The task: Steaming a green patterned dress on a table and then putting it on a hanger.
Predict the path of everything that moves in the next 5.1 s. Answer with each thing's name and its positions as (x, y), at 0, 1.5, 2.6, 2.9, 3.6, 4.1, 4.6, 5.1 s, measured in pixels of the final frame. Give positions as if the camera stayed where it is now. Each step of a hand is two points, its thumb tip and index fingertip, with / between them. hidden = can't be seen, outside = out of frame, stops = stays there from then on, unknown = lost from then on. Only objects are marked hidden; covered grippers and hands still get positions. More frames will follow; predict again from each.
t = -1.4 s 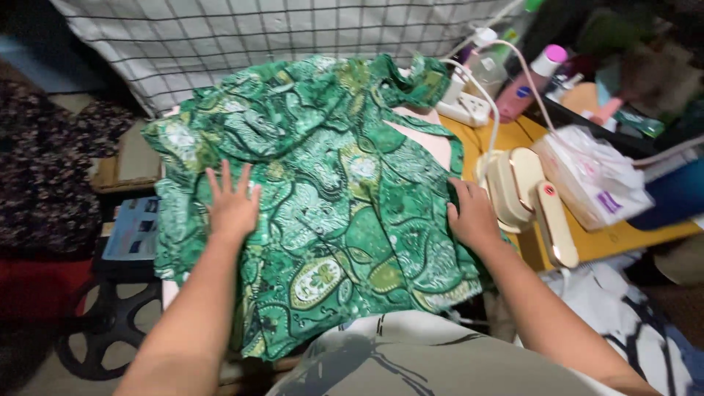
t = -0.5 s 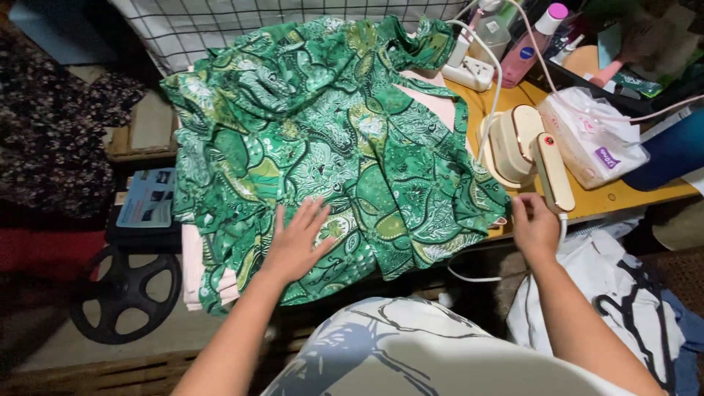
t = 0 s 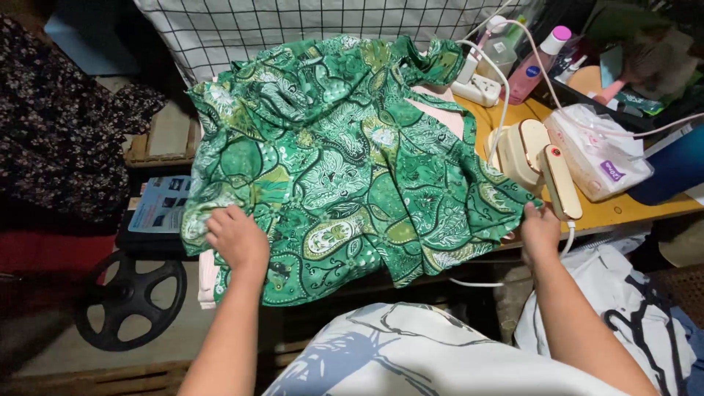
green patterned dress: (336, 163) (352, 132) (325, 139) (328, 133) (346, 129) (341, 138) (350, 167) (348, 175)
cream handheld steam iron: (537, 160) (537, 160) (537, 160) (537, 160) (537, 160) (532, 154) (582, 144) (430, 182)
left hand: (250, 218)/(228, 214) (371, 131)/(393, 123) (346, 118)/(346, 104) (352, 119)/(352, 109) (365, 92)/(365, 89) (410, 198)/(406, 167) (384, 198)/(366, 169) (376, 204)/(355, 174)
right hand: (526, 204)/(523, 201) (479, 233)/(484, 219) (432, 138)/(440, 138) (432, 215)/(427, 209) (520, 202)/(509, 199) (539, 180)/(572, 163) (579, 179)/(607, 171) (445, 212)/(457, 175)

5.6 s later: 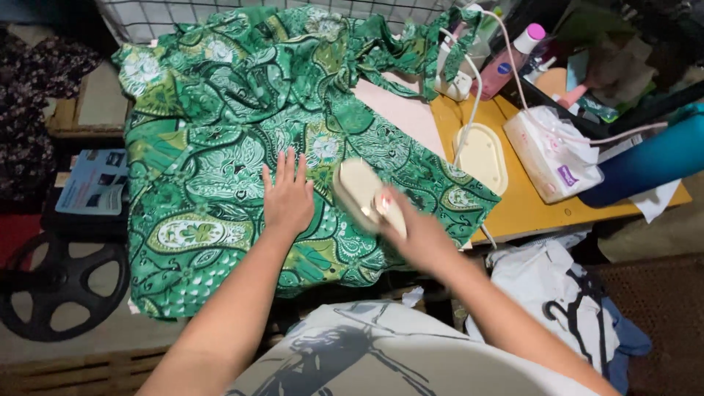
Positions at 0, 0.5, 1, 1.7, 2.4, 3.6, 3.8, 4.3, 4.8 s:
cream handheld steam iron: (367, 198) (437, 167) (463, 212) (408, 159) (394, 146) (301, 169) (315, 158) (424, 191) (532, 164)
left hand: (311, 184)/(302, 156) (312, 184)/(302, 155) (314, 183)/(303, 153) (310, 184)/(299, 155) (293, 177)/(282, 152) (248, 190)/(234, 163) (248, 190)/(233, 163) (277, 181)/(250, 158) (345, 181)/(328, 150)
right hand: (382, 231)/(391, 184) (443, 197)/(465, 160) (471, 244)/(491, 208) (420, 185)/(431, 149) (404, 173)/(416, 137) (320, 203)/(326, 152) (331, 195)/(332, 143) (438, 224)/(458, 180) (541, 191)/(564, 176)

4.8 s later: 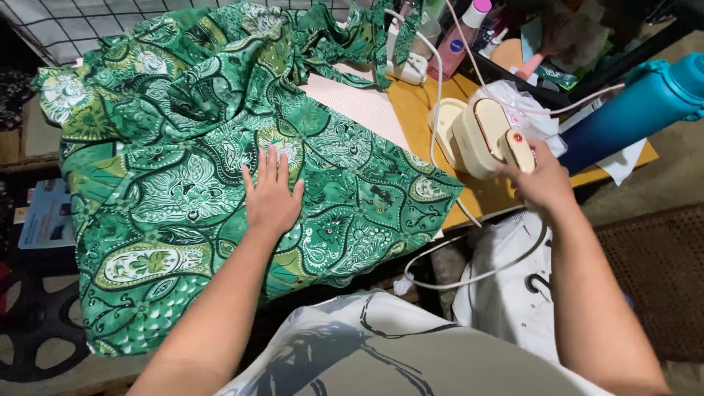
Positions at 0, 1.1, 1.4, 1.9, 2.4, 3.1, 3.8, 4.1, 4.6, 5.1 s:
green patterned dress: (236, 163) (207, 168) (202, 166) (191, 119) (196, 117) (243, 135) (248, 164) (227, 157) (229, 149) (212, 147)
cream handheld steam iron: (493, 140) (475, 137) (475, 137) (475, 137) (475, 137) (475, 137) (475, 137) (475, 137) (475, 137) (465, 132)
left hand: (302, 181)/(281, 151) (79, 187)/(28, 174) (65, 176)/(49, 182) (6, 89)/outside (244, 189)/(232, 152) (270, 250)/(272, 227) (303, 268)/(296, 253) (295, 223)/(295, 200) (321, 247)/(303, 192) (339, 267)/(343, 226)
right hand: (495, 168)/(518, 149) (306, 120)/(309, 100) (277, 119)/(280, 118) (276, 44)/(282, 31) (358, 136)/(366, 108) (424, 103)/(423, 97) (409, 116)/(421, 91) (395, 194)/(405, 197) (381, 200)/(388, 214) (485, 160)/(507, 148)

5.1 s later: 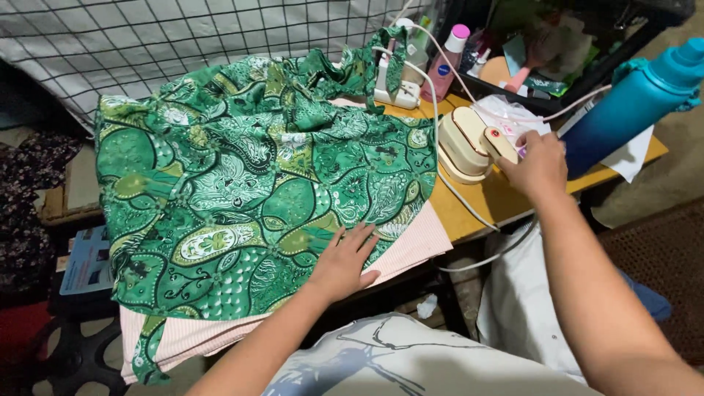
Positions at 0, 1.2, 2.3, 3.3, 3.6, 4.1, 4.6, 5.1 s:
green patterned dress: (259, 171) (263, 173) (267, 174) (271, 183) stops
cream handheld steam iron: (476, 141) (483, 146) (483, 146) (479, 143) (497, 147) (376, 215) (344, 185) (288, 179)
left hand: (376, 275)/(376, 236) (323, 201)/(326, 205) (350, 220)/(347, 220) (332, 245)/(322, 216) (330, 247)/(308, 212) (318, 245)/(288, 212) (255, 247)/(229, 225) (238, 256)/(216, 233)
right hand: (501, 159)/(520, 145) (386, 211)/(401, 208) (383, 234)/(380, 236) (484, 156)/(507, 144) (500, 163)/(515, 155) (394, 234)/(409, 213) (350, 202)/(367, 183) (298, 194)/(313, 173)

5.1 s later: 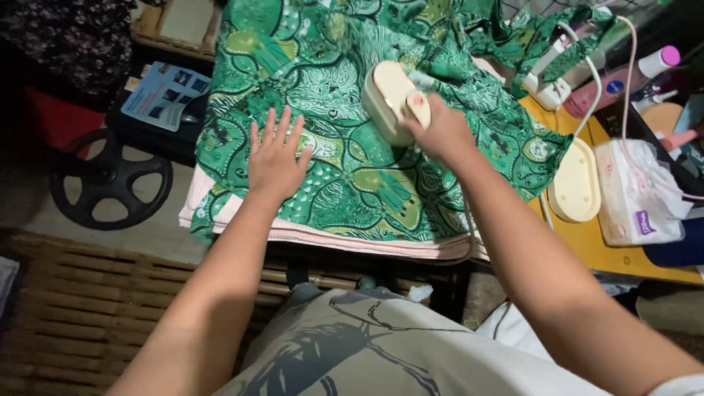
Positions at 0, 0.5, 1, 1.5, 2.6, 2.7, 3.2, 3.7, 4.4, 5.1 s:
cream handheld steam iron: (396, 101) (381, 200) (497, 194) (476, 206) (403, 145) (394, 175) (402, 99) (486, 189) (554, 237) (654, 184)
left hand: (310, 149)/(301, 116) (308, 145)/(300, 112) (306, 146)/(299, 113) (307, 148)/(300, 114) (341, 159)/(337, 126) (340, 157)/(336, 125) (340, 153)/(335, 121) (345, 155)/(338, 121) (443, 176)/(448, 146) (454, 210)/(448, 170)
right hand: (399, 122)/(423, 109) (390, 229)/(411, 207) (491, 215)/(505, 218) (472, 225)/(500, 213) (408, 168)/(431, 151) (403, 198)/(423, 181) (406, 122)/(429, 110) (482, 212)/(505, 207) (545, 258)/(566, 238) (629, 197)/(648, 196)

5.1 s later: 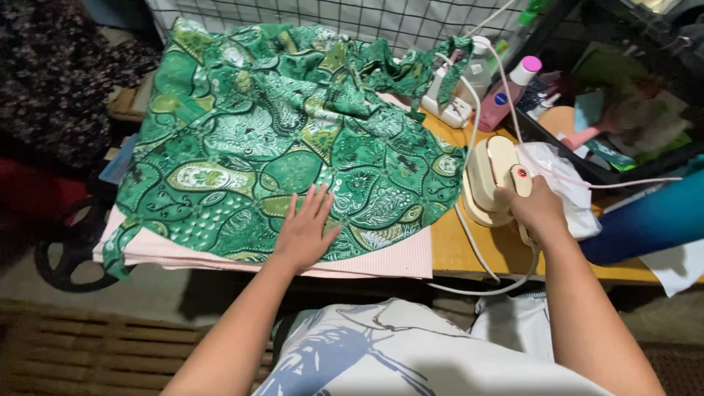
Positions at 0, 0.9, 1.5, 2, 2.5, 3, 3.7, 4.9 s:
green patterned dress: (286, 141) (286, 143) (284, 135) (282, 117) (284, 119) (276, 133) (299, 148) (305, 142)
cream handheld steam iron: (502, 176) (483, 177) (483, 177) (483, 177) (483, 177) (483, 177) (483, 177) (507, 180)
left hand: (341, 227)/(331, 191) (339, 267)/(337, 230) (256, 234)/(268, 204) (203, 213)/(210, 198) (195, 201)/(197, 190) (292, 257)/(301, 229) (330, 214)/(329, 187) (377, 249)/(380, 221)
right hand: (498, 193)/(521, 191) (379, 230)/(368, 235) (386, 192)/(368, 195) (434, 117)/(431, 122) (455, 121)/(456, 130) (501, 19)/(480, 34) (343, 209)/(337, 181) (508, 195)/(516, 192)

